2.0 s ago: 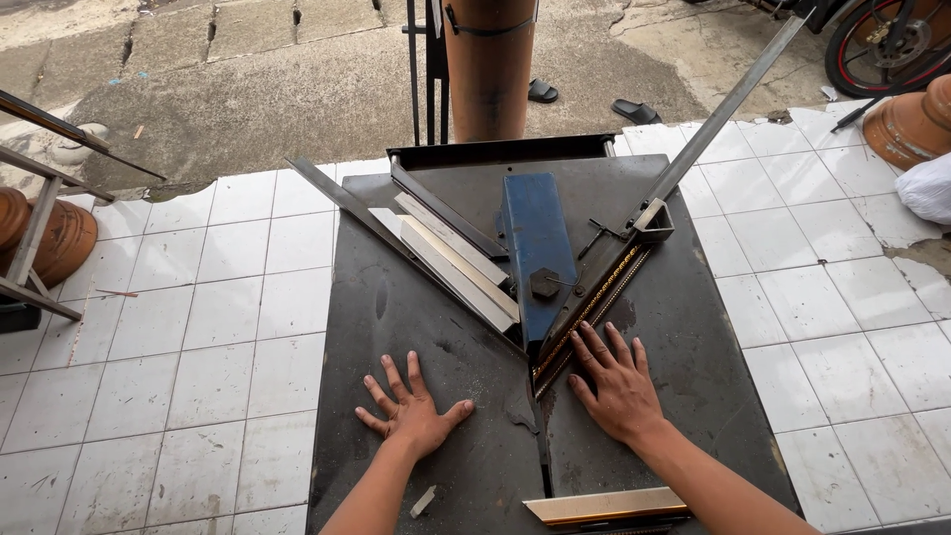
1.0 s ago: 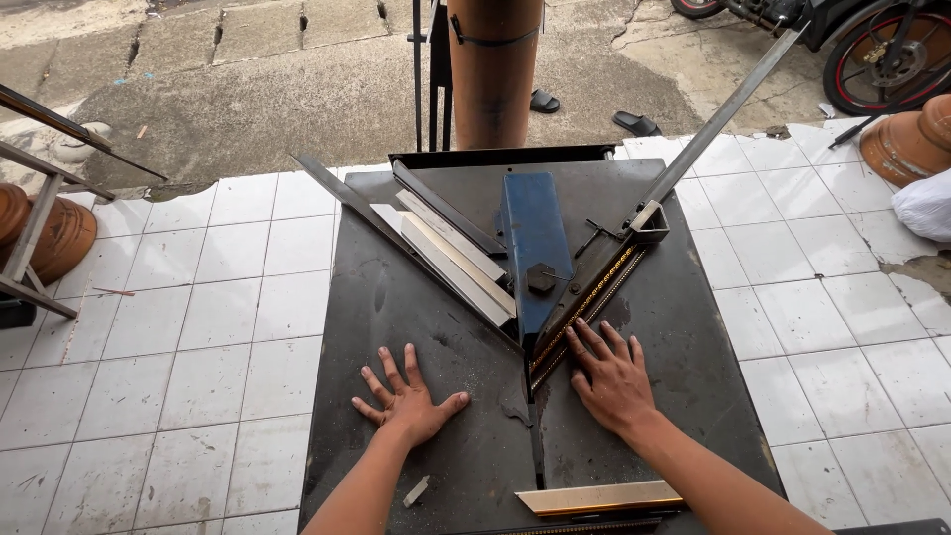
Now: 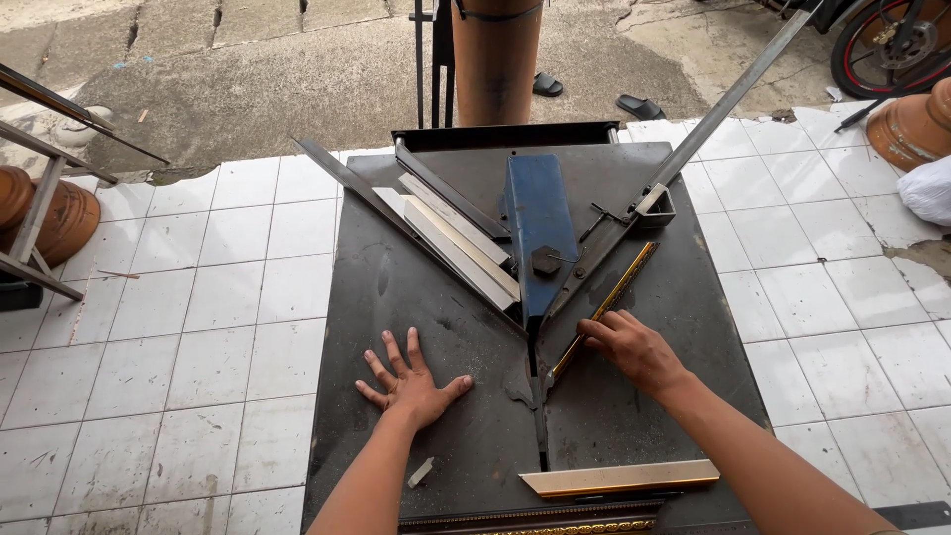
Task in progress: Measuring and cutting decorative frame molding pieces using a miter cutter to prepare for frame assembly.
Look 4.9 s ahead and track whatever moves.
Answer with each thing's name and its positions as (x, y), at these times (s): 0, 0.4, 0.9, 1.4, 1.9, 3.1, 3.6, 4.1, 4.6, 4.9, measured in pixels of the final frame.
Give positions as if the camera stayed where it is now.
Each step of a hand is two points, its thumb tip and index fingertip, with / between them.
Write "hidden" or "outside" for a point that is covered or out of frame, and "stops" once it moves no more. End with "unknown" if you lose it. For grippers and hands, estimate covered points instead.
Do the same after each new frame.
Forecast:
black and gold molding strip: (602, 312) (594, 296) (592, 299) (591, 299) (589, 293) (595, 285) (584, 297) (577, 305) (578, 298) (578, 296)
left hand: (470, 378)/(411, 331) (471, 378)/(412, 331) (473, 379)/(409, 330) (472, 379)/(409, 330) (472, 373)/(407, 326) (549, 354)/(553, 331) (629, 303)/(610, 290) (616, 310)/(609, 290) (613, 308)/(606, 281) (613, 306)/(605, 276)
right hand: (588, 341)/(577, 325) (576, 341)/(577, 311) (574, 345)/(574, 311) (574, 347)/(573, 312) (582, 341)/(572, 307) (602, 336)/(572, 316) (580, 340)/(575, 328) (643, 204)/(649, 198) (616, 185)/(616, 186) (622, 186)/(624, 184)

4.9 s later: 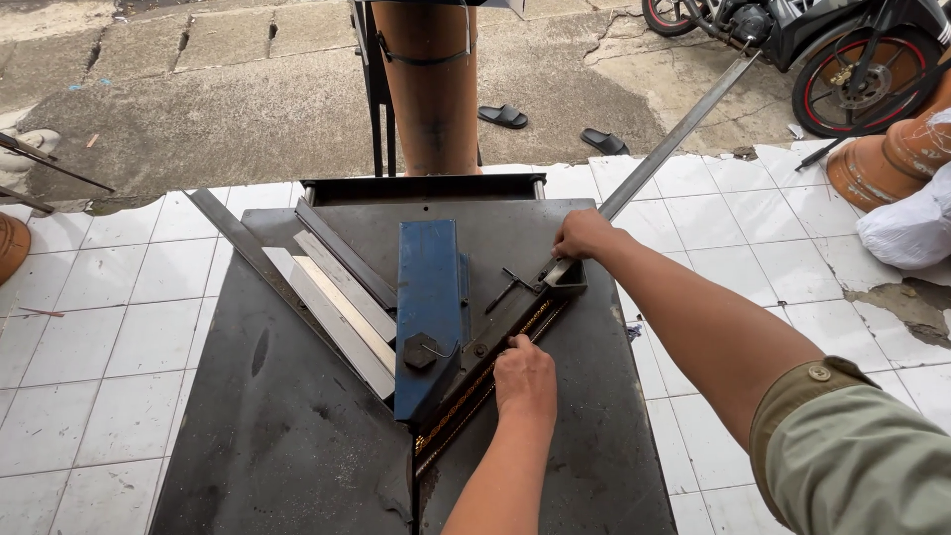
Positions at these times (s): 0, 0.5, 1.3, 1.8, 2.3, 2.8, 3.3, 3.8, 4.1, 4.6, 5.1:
black and gold molding strip: (489, 379) (488, 378) (488, 382) (491, 381) (490, 380) (488, 379) (491, 490) outside outside stops
left hand: (525, 391)/(520, 356) (524, 391)/(521, 350) (524, 389)/(522, 350) (525, 393)/(524, 359) (526, 397)/(524, 356) (523, 398)/(525, 356) (514, 477)/(542, 456) outside outside outside outside
right hand: (550, 250)/(553, 247) (540, 252)/(550, 251) (527, 292)/(556, 268) (526, 259)/(559, 259) (556, 264)/(569, 261) (552, 260)/(562, 259) (562, 483)/(544, 433) outside outside outside outside

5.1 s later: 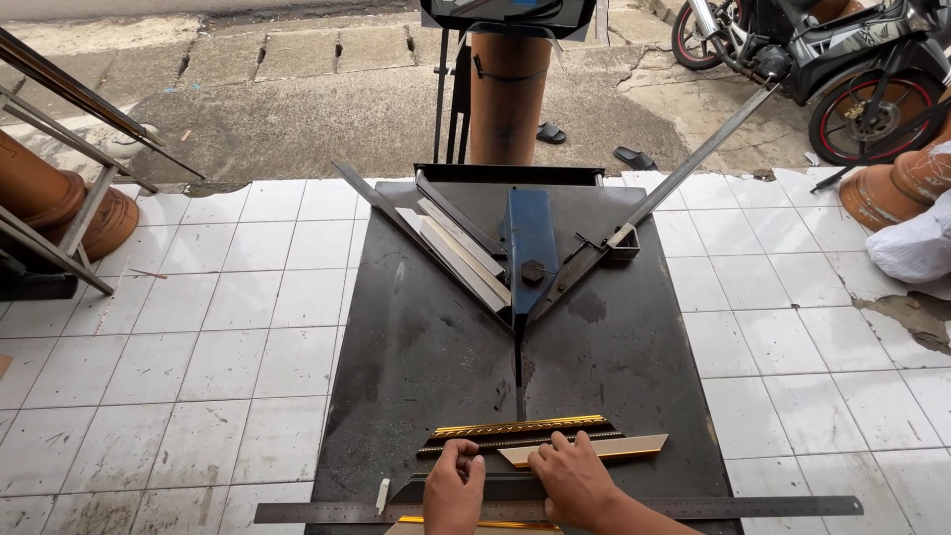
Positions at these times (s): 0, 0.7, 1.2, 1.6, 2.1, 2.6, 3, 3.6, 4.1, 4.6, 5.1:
black and gold molding strip: (505, 486) (507, 484) (482, 333) (445, 370) (449, 338) (456, 297) (461, 302) (463, 304) (463, 268) (463, 297) (450, 336)
left hand: (477, 458)/(477, 454) (506, 450)/(511, 449) (514, 383)/(484, 378) (452, 360)/(464, 367) (491, 386)/(479, 355) (492, 362)/(480, 321) (493, 368)/(490, 329) (483, 370)/(492, 334) (480, 334)/(491, 299) (492, 365)/(493, 325) (483, 356)/(487, 354)
right hand: (549, 498)/(543, 471) (523, 498)/(520, 471) (517, 388)/(521, 397) (544, 354)/(538, 362) (544, 360)/(545, 356) (554, 364)/(577, 332) (554, 363)/(577, 331) (556, 365)/(577, 335) (554, 324)/(572, 298) (555, 356)/(575, 325) (556, 374)/(554, 367)

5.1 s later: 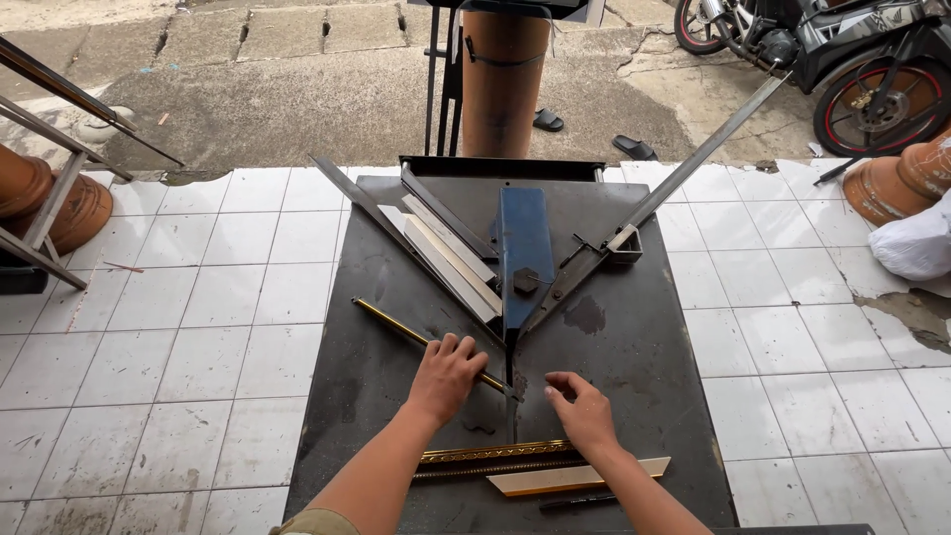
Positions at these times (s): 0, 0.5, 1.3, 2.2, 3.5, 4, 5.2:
black and gold molding strip: (435, 348) (445, 351) (438, 343) (450, 312) (451, 275) (450, 313) (457, 394)
left hand: (471, 368)/(476, 366) (492, 374)/(484, 363) (485, 395)/(467, 353) (489, 385)/(484, 335) (474, 343)/(479, 301) (476, 374)/(480, 336) (498, 369)/(485, 363)
right hand: (550, 389)/(547, 380) (527, 384)/(522, 383) (533, 373)/(550, 384) (558, 374)/(584, 337) (556, 330)/(578, 300) (559, 373)/(582, 336) (573, 387)/(556, 402)

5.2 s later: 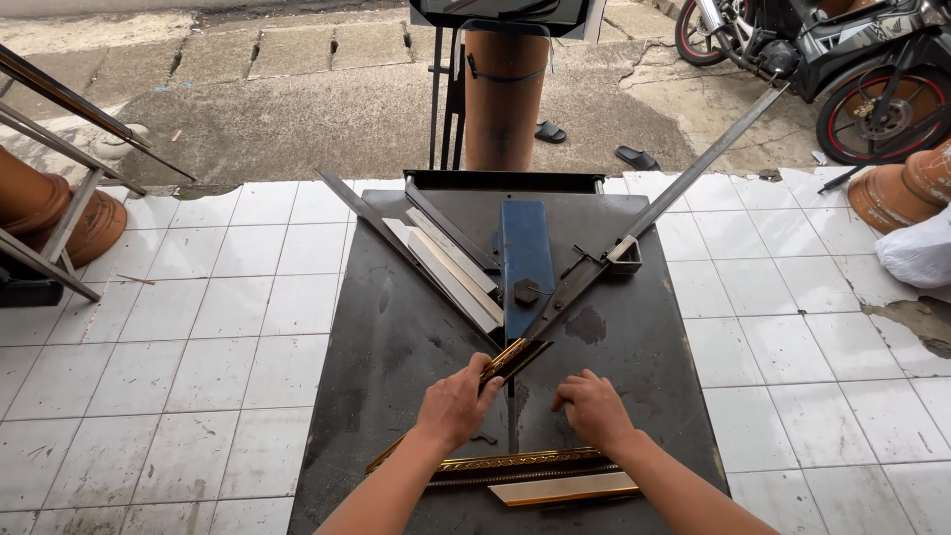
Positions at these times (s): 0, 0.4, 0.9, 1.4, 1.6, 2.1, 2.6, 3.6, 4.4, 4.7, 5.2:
black and gold molding strip: (458, 404) (572, 357) (569, 327) (568, 327) (562, 333) (568, 327) (563, 307) (573, 342) (573, 458) (571, 447) (518, 454)
beige-backed molding piece: (575, 487) (575, 487) (575, 487) (575, 487) (575, 487) (575, 487) (575, 487) (575, 487) (575, 487) (591, 476) (530, 494)
beige-backed molding piece: hidden hidden hidden hidden hidden hidden hidden hidden outside (486, 479) (481, 462)
left hand: (499, 380)/(486, 373) (525, 346)/(529, 334) (470, 385)/(448, 349) (471, 385)/(449, 348) (471, 385)/(449, 348) (470, 385)/(449, 349) (471, 360)/(450, 325) (463, 402)/(456, 381) outside (479, 508)/(482, 484) (494, 412)/(485, 404)
right hand: (573, 397)/(556, 413) (568, 357)/(571, 366) (563, 349)/(574, 327) (571, 362)/(569, 326) (568, 369)/(565, 331) (573, 361)/(569, 325) (573, 340)/(567, 305) (572, 375)/(575, 351) (552, 498)/(530, 448) (551, 484)/(549, 457) (489, 456)/(491, 462)

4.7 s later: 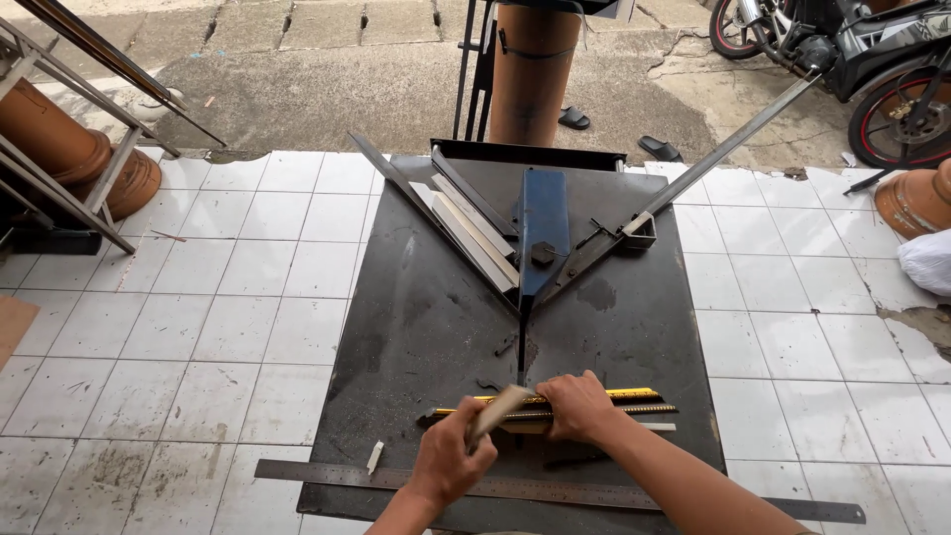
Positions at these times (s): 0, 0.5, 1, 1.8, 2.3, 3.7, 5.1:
black and gold molding strip: (535, 412) (514, 391) (474, 419) outside outside (520, 280) (552, 303)
black and gold molding strip: (572, 401) (523, 394) (478, 414) (558, 533) outside (522, 272) (554, 294)
beige-backed molding piece: (588, 427) (532, 424) (476, 428) outside outside (519, 276) (555, 304)
beige-backed molding piece: (492, 416) (488, 398) (443, 407) outside outside (501, 292) (533, 318)
long steel ruler: (557, 492) (557, 492) (557, 492) (496, 493) (527, 522) (458, 273) (477, 288)
black marker pen: (580, 461) (580, 461) (568, 464) (557, 458) (627, 456) (515, 219) (514, 243)
left hand: (483, 441)/(488, 421) (503, 354)/(494, 351) (450, 377)/(451, 384) (520, 527)/(520, 531) (597, 523)/(595, 531) (525, 259)/(524, 277) (568, 280)/(558, 292)
right hand: (550, 434)/(551, 409) (497, 392)/(498, 398) (573, 465)/(567, 449) (576, 499)/(577, 487) (625, 471)/(603, 485) (515, 215)/(516, 220) (513, 239)/(511, 243)

